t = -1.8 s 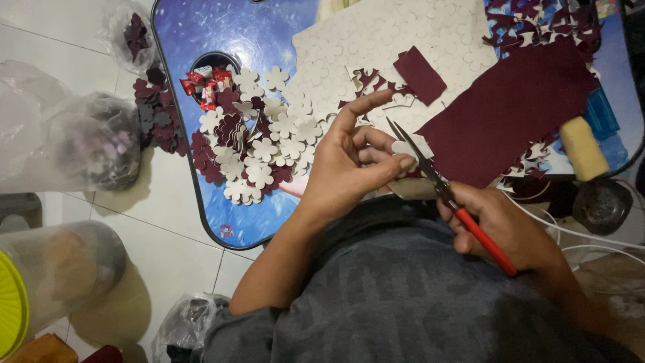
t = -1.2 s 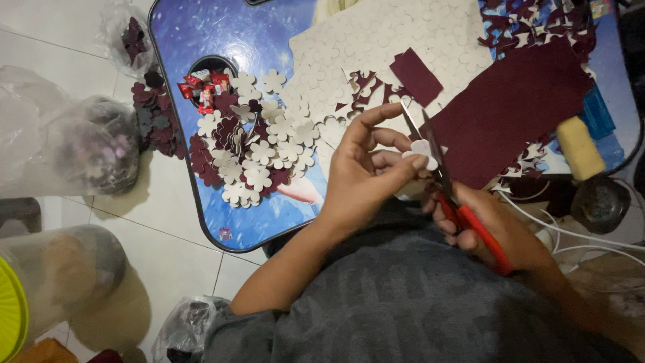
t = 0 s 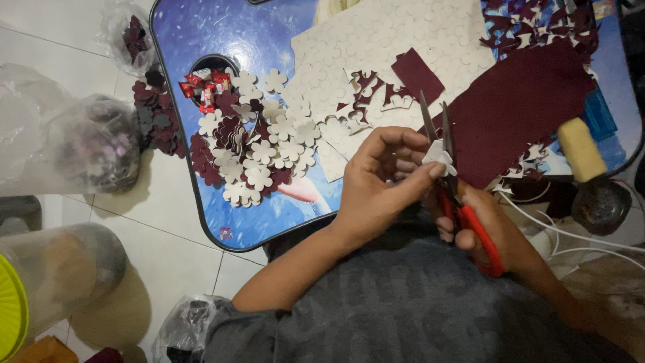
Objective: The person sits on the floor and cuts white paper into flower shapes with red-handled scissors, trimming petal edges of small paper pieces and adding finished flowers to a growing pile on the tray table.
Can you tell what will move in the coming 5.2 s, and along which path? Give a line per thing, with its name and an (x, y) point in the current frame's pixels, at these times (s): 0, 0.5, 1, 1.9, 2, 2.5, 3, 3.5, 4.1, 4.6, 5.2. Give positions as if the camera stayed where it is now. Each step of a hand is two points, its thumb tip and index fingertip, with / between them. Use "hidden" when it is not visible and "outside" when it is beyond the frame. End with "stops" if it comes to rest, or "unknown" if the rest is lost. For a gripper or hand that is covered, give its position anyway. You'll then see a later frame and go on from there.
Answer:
white paper flower: (438, 159) (434, 156) (438, 169) (418, 164) (416, 164) (404, 160) (412, 162) (412, 165) (403, 157) (408, 144) (412, 157)
left hand: (436, 170)/(422, 144) (427, 158)/(415, 127) (431, 171)/(417, 133) (410, 161)/(393, 117) (408, 159)/(391, 117) (395, 151)/(376, 110) (416, 165)/(395, 118) (417, 171)/(397, 113) (401, 159)/(379, 101) (409, 153)/(389, 108) (417, 162)/(397, 110)
right hand: (474, 237)/(429, 202) (464, 234)/(439, 213) (478, 237)/(426, 201) (469, 236)/(444, 218) (464, 237)/(443, 217) (461, 240)/(450, 225) (463, 247)/(426, 192) (466, 244)/(437, 213) (464, 243)/(447, 223) (445, 235)/(436, 209) (464, 241)/(435, 211)

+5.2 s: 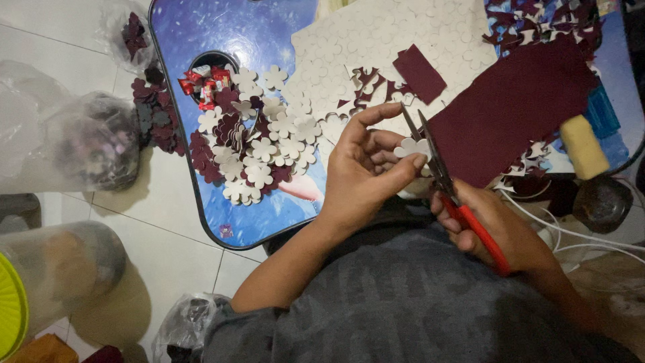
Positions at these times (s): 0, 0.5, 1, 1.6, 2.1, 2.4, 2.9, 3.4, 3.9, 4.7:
white paper flower: (413, 154) (410, 148) (409, 149) (416, 153) (411, 151) (411, 149) (426, 157) (433, 161) (437, 159) (434, 171)
left hand: (418, 159)/(399, 107) (407, 158)/(385, 104) (400, 154)/(375, 99) (410, 159)/(386, 101) (404, 156)/(382, 97) (401, 152)/(384, 101) (424, 168)/(410, 116) (426, 161)/(411, 115) (430, 166)/(418, 120) (430, 174)/(401, 103)
right hand: (465, 239)/(436, 209) (464, 240)/(445, 217) (457, 242)/(447, 223) (461, 238)/(436, 218) (464, 245)/(447, 224) (459, 244)/(446, 221) (475, 236)/(434, 211) (477, 236)/(440, 213) (470, 233)/(439, 212) (482, 248)/(427, 195)

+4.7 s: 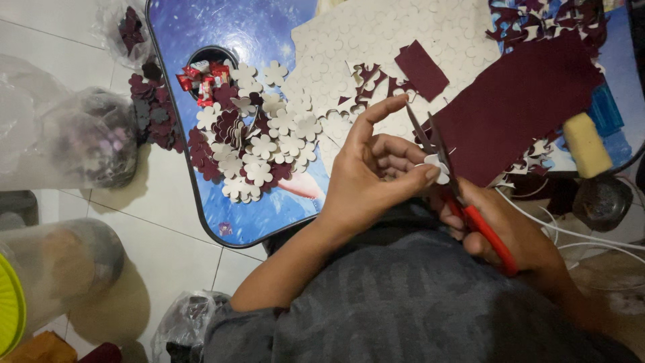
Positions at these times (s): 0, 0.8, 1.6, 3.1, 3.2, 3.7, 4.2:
red-handled scissors: (457, 193) (452, 193) (450, 188) (468, 169) (469, 169) (456, 174) (474, 170)
white paper flower: (435, 168) (426, 168) (432, 163) (395, 128) (395, 125) (377, 124) hidden
left hand: (432, 172)/(403, 100) (420, 166)/(396, 99) (423, 163)/(402, 102) (358, 113)/(363, 85) (348, 111)/(362, 85) (372, 127)/(345, 86) (295, 129)/(246, 96)
right hand: (484, 246)/(428, 193) (461, 237)/(435, 208) (465, 238)/(440, 210) (477, 206)/(458, 202) (479, 205)/(459, 201) (464, 208)/(448, 203) (489, 211)/(455, 195)

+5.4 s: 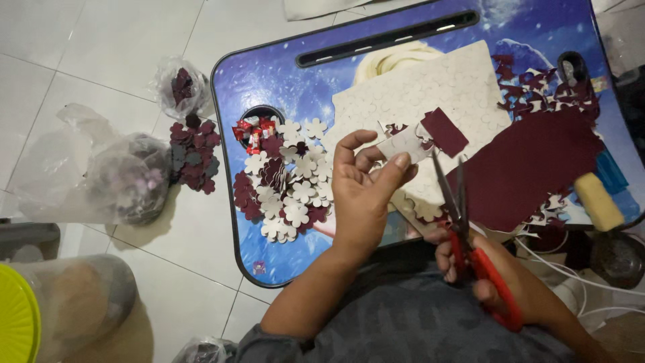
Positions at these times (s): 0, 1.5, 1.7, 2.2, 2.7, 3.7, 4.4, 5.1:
small white paper piece with flower outline: (405, 147) (437, 187) (437, 188) (430, 185) (435, 188) (425, 205) (438, 204) (443, 204)
left hand: (399, 161)/(377, 134) (438, 197)/(424, 185) (438, 198)/(425, 184) (432, 198)/(417, 173) (434, 200)/(419, 175) (423, 211)/(407, 165) (438, 218)/(426, 177) (447, 216)/(435, 188)
right hand: (486, 280)/(433, 237) (479, 276)/(428, 223) (478, 278)/(433, 212) (484, 280)/(444, 253) (488, 284)/(438, 243) (481, 300)/(463, 277) (491, 289)/(438, 251) (478, 287)/(446, 263)

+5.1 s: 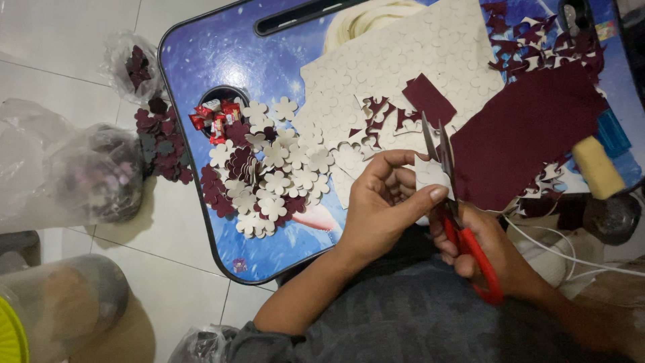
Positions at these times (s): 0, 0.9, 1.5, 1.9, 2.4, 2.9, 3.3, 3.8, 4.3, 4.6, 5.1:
red-handled scissors: (453, 210) (458, 219) (453, 221) (452, 222) (458, 217) (456, 218) (455, 220) (450, 217) (455, 219) (455, 221) (453, 224)
small white paper piece with flower outline: (432, 177) (435, 197) (420, 195) (416, 190) (426, 187) (423, 189) (418, 186) (417, 179) (422, 183) (416, 184) (413, 186)
left hand: (436, 191)/(424, 160) (432, 196)/(418, 154) (416, 190)/(399, 147) (408, 180)/(390, 141) (428, 191)/(405, 143) (427, 196)/(402, 135) (420, 191)/(394, 130) (414, 184)/(383, 133) (423, 196)/(398, 137) (418, 193)/(388, 130) (412, 189)/(377, 126)
right hand: (471, 263)/(438, 235) (486, 271)/(435, 232) (448, 249)/(447, 245) (444, 238)/(449, 242) (473, 273)/(435, 232) (474, 272)/(443, 236) (482, 273)/(451, 243) (449, 268)/(444, 243) (472, 276)/(444, 237) (475, 281)/(450, 244) (476, 278)/(458, 253)

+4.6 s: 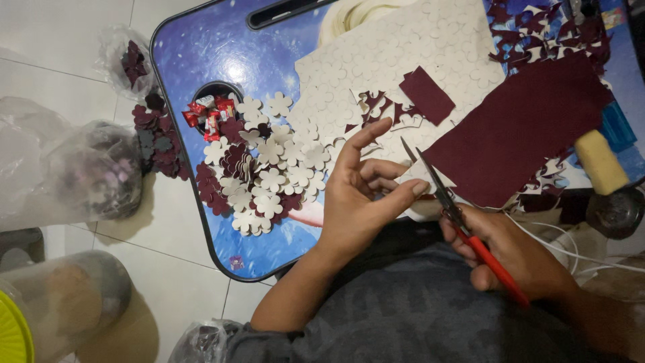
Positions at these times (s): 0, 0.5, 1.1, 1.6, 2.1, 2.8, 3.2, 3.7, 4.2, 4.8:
small white paper piece with flower outline: (416, 179) (413, 181) (407, 181) (429, 175) (436, 172) (432, 179) (437, 187) (431, 184) (418, 180) (403, 180)
left hand: (418, 189)/(387, 124) (412, 185)/(376, 120) (405, 181)/(376, 123) (426, 187)/(415, 156) (437, 179)/(422, 184) (437, 180)/(428, 162) (441, 192)/(432, 170) (430, 191)/(423, 165) (413, 182)/(405, 158) (402, 173)/(391, 145)
right hand: (475, 278)/(451, 239) (476, 275)/(459, 248) (474, 279)/(465, 251) (484, 267)/(434, 233) (480, 258)/(432, 229) (480, 259)/(430, 227) (494, 262)/(417, 200) (493, 262)/(441, 236) (474, 262)/(444, 238) (473, 270)/(451, 247)

